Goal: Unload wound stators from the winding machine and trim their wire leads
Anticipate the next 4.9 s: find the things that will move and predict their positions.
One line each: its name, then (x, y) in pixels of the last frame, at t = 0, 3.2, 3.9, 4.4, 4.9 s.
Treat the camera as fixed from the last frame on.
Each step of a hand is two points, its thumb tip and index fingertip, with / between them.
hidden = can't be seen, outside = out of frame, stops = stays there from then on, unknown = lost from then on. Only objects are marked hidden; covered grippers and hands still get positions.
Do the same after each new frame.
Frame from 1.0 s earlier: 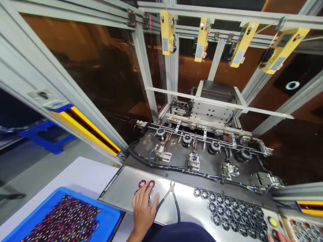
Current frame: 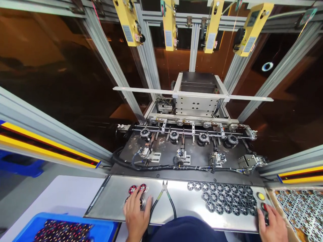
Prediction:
right hand: (258, 214)/(264, 205) (143, 137)/(144, 135) (149, 127)/(152, 127) (145, 128)/(148, 128) (172, 131)/(175, 133)

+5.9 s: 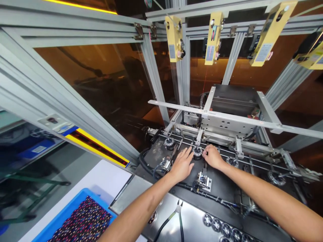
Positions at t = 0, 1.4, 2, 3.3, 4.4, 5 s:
left hand: (192, 164)/(196, 154) (193, 169)/(200, 155) (228, 182)/(232, 167) (247, 187)/(253, 175) (261, 193)/(284, 186) (260, 190)/(283, 185)
right hand: (200, 152)/(201, 150) (245, 170)/(247, 169) (237, 166)/(237, 162) (277, 181)/(278, 182) (283, 169)/(284, 169) (284, 178)/(283, 179)

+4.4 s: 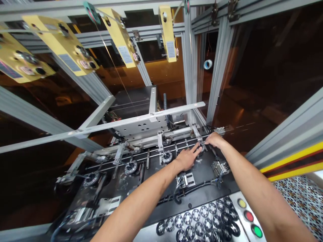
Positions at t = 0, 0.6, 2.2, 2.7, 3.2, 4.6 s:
left hand: (192, 166)/(202, 150) (190, 164)/(202, 149) outside outside unknown
right hand: (202, 137)/(204, 136) (203, 144)/(205, 144) unknown

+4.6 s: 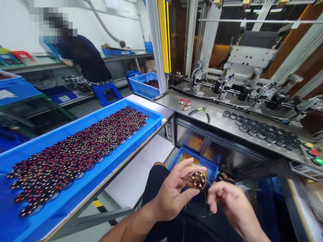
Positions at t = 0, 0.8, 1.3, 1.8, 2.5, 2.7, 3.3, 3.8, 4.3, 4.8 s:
copper-wound round stator: (197, 180) (203, 183) (199, 180) (204, 192) (207, 193) (204, 188) (207, 192) (206, 192) (212, 196) (216, 196)
left hand: (198, 192)/(193, 161) (203, 196)/(201, 164) (203, 206)/(205, 173) (208, 203)/(211, 183) (211, 207)/(213, 183) (210, 202)/(210, 179) (210, 204)/(215, 181) (208, 204)/(216, 182) (216, 216)/(221, 189) (224, 222)/(224, 187)
right hand: (216, 200)/(205, 198) (213, 196)/(220, 192) (212, 186)/(213, 198) (213, 191)/(213, 197) (219, 185)/(217, 192) (218, 189)/(216, 186) (222, 194)/(220, 204) (219, 198)/(217, 204) (223, 211)/(222, 193) (231, 207)/(225, 210)

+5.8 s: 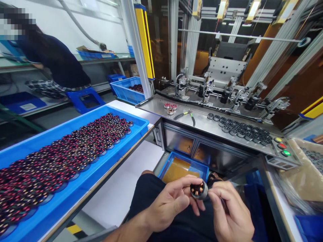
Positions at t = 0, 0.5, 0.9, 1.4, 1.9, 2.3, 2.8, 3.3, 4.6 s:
copper-wound round stator: (198, 190) (202, 205) (202, 208) (205, 206) (202, 202) (201, 200) (200, 211) (203, 208) (205, 196)
left hand: (189, 201)/(202, 184) (195, 208)/(202, 202) (203, 236)/(191, 201) (204, 217)/(206, 201) (207, 226)/(201, 193) (203, 216)/(198, 187) (194, 191)/(208, 210) (193, 178)/(213, 205) (207, 217)/(205, 190)
right hand: (213, 194)/(208, 198) (214, 207)/(211, 210) (215, 199)/(212, 209) (217, 222)/(218, 213) (217, 204)/(213, 207) (210, 196)/(208, 208) (214, 211)/(209, 212) (218, 202)/(213, 213) (221, 188)/(219, 199)

